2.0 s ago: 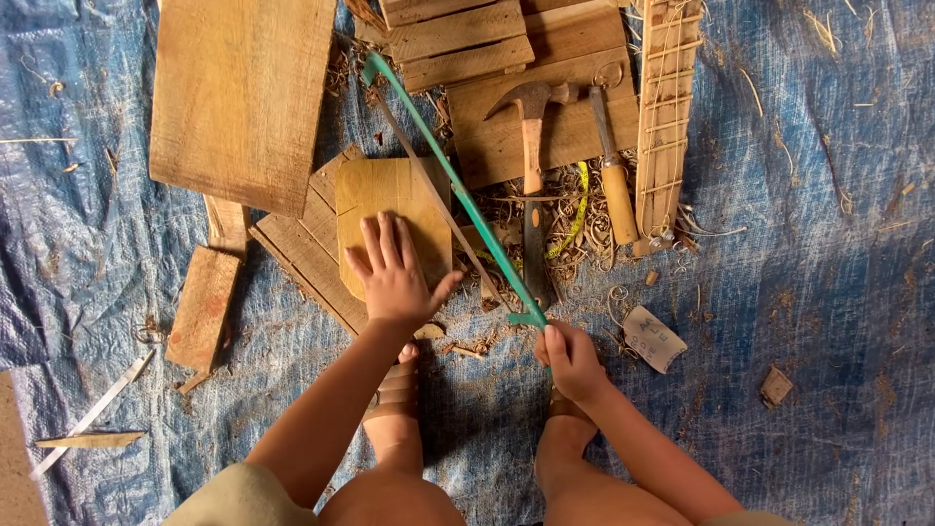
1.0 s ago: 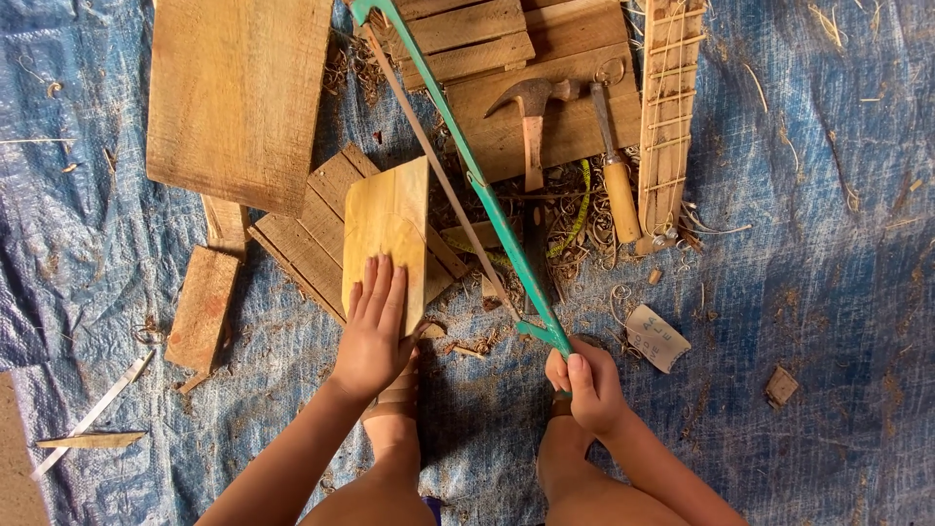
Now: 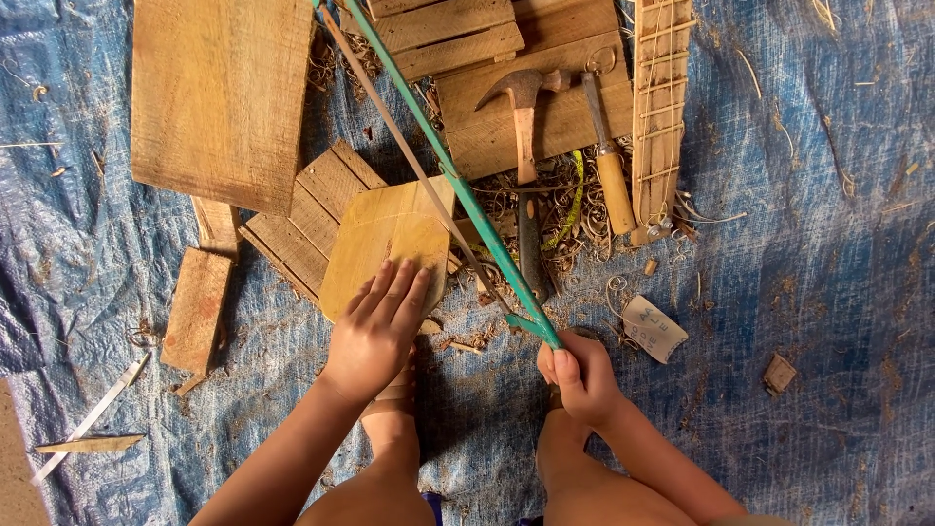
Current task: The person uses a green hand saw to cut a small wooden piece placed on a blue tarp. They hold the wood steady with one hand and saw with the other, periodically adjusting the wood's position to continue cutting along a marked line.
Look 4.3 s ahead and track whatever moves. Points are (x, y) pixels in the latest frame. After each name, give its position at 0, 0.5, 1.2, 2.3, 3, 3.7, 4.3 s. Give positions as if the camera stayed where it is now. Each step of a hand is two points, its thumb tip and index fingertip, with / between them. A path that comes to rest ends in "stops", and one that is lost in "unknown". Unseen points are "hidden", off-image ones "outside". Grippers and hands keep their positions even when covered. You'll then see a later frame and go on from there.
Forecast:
green hand saw: (453, 175) (451, 186) (448, 190) (479, 233) (466, 214) (427, 198) (441, 211)
right hand: (561, 347)/(551, 377) (553, 359)/(551, 385) (561, 347)/(566, 383) (587, 397)/(602, 414) (589, 371)/(598, 389) (540, 344)/(548, 369) (551, 355)/(560, 381)

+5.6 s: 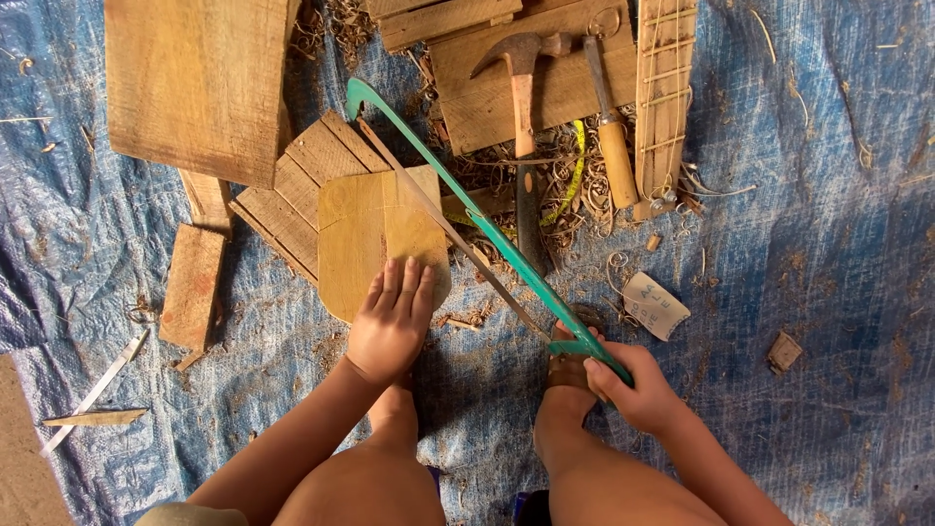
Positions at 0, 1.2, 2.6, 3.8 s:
green hand saw: (473, 213) (483, 234) (476, 240) (463, 146)
small yellowish wooden piece with cut corners: (383, 244) (362, 230) (333, 237) (386, 231)
left hand: (429, 296)/(429, 272) (410, 270)/(405, 246) (379, 289)/(372, 260) (435, 279)/(378, 222)
right hand: (586, 363)/(598, 391) (582, 393)/(595, 423) (607, 407)/(624, 432) (536, 316)/(543, 345)

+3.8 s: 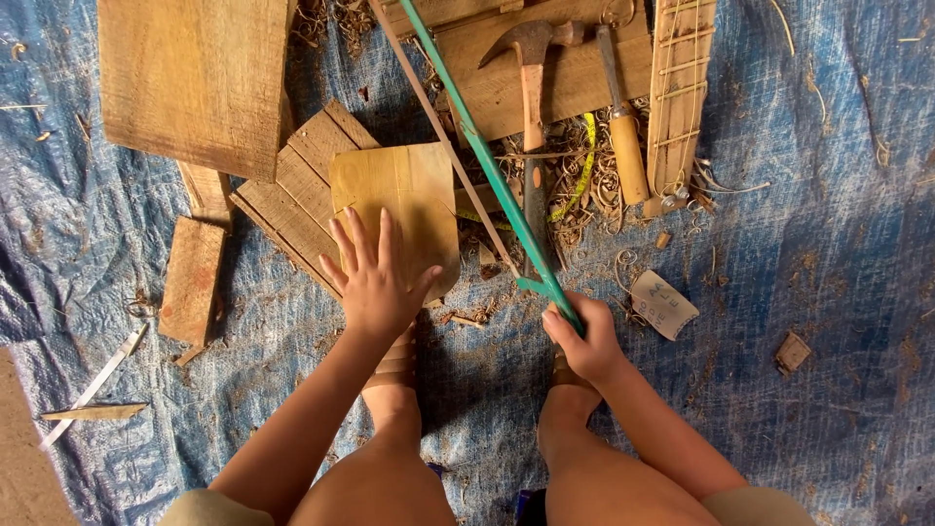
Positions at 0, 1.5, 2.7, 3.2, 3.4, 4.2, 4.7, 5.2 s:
green hand saw: (473, 136) (458, 149) (434, 160) (447, 151) (434, 157) (434, 166) (436, 175) (467, 212)
left hand: (443, 271)/(386, 212) (449, 286)/(403, 202) (460, 290)/(397, 206) (460, 287)/(392, 205) (460, 288)/(394, 205) (462, 285)/(391, 204) (468, 280)/(388, 202) (467, 275)/(388, 201)
right hand: (545, 308)/(552, 337) (522, 301)/(522, 328) (527, 308)/(527, 332) (533, 307)/(533, 329) (527, 307)/(531, 331) (534, 310)/(534, 330) (542, 316)/(544, 334) (560, 342)/(566, 369)

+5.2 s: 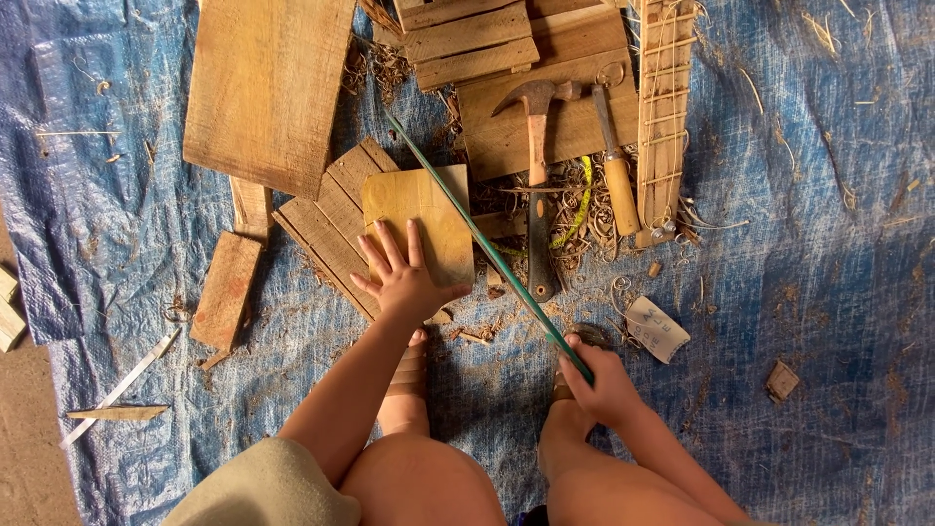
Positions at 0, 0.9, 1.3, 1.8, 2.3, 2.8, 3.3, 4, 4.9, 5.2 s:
green hand saw: (476, 234) (483, 229) (469, 209) (462, 196) (455, 186) (461, 208) (426, 196) (451, 223) (460, 216) (429, 183)
left hand: (474, 289)/(407, 221) (469, 301)/(418, 223) (467, 305)/(420, 223) (466, 300)/(413, 222) (474, 298)/(413, 222) (471, 302)/(417, 219) (460, 298)/(400, 218) (460, 299)/(402, 220) (464, 296)/(405, 209) (453, 292)/(399, 217)
right hand: (559, 355)/(565, 381) (552, 353)/(556, 378) (541, 337)/(545, 363) (538, 330)/(539, 350) (536, 323)/(532, 339) (526, 328)/(537, 346) (503, 328)/(513, 347) (527, 349)/(541, 369) (529, 338)/(535, 357) (508, 306)/(520, 332)

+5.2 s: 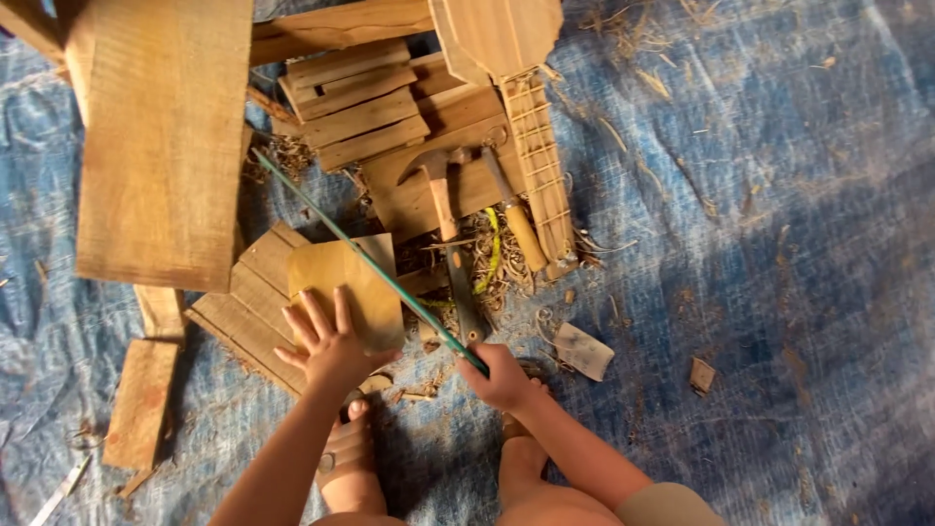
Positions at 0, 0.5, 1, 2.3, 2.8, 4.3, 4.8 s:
green hand saw: (361, 253) (363, 246) (379, 274) (376, 272) (381, 272) (370, 287) (345, 256)
right hand: (456, 356)/(472, 379) (457, 355)/(469, 378) (474, 395)/(487, 411) (473, 390)/(490, 398) (472, 392)/(484, 404) (470, 390)/(486, 403) (442, 365)/(456, 380)

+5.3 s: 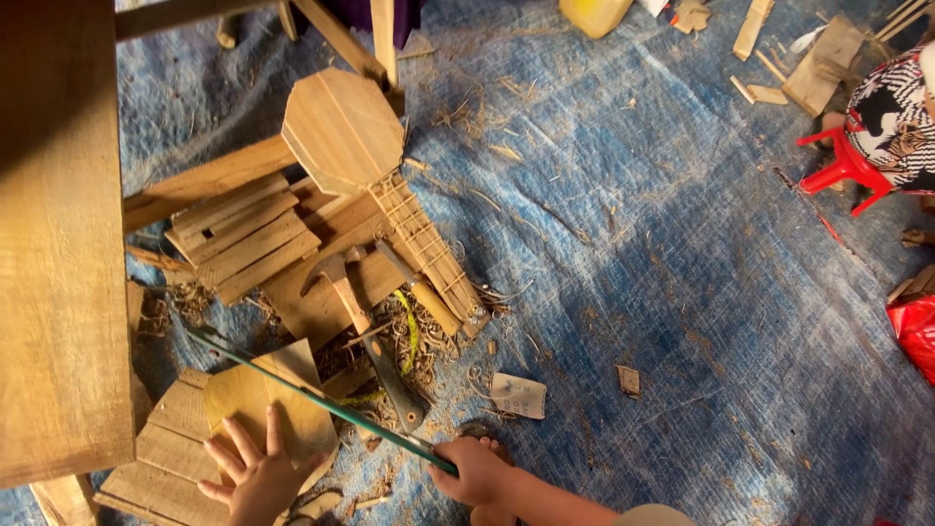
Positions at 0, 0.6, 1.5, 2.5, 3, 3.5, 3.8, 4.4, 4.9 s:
green hand saw: (307, 393) (290, 395) (329, 394) (297, 355) (340, 386) (284, 342) (292, 345) (335, 369) (342, 381)
left hand: (329, 443)/(269, 405) (330, 460)/(269, 410) (340, 449)/(272, 401) (332, 443)/(274, 395) (339, 447)/(272, 399) (327, 449)/(273, 392) (329, 448)/(274, 391) stops
right hand: (425, 469)/(440, 480) (416, 460)/(430, 472) (407, 444)/(434, 455) (412, 437)/(422, 450) (452, 463)/(465, 474) (397, 425)/(407, 445) (407, 422)/(415, 440) (443, 459)/(456, 473) (447, 470)/(449, 481)

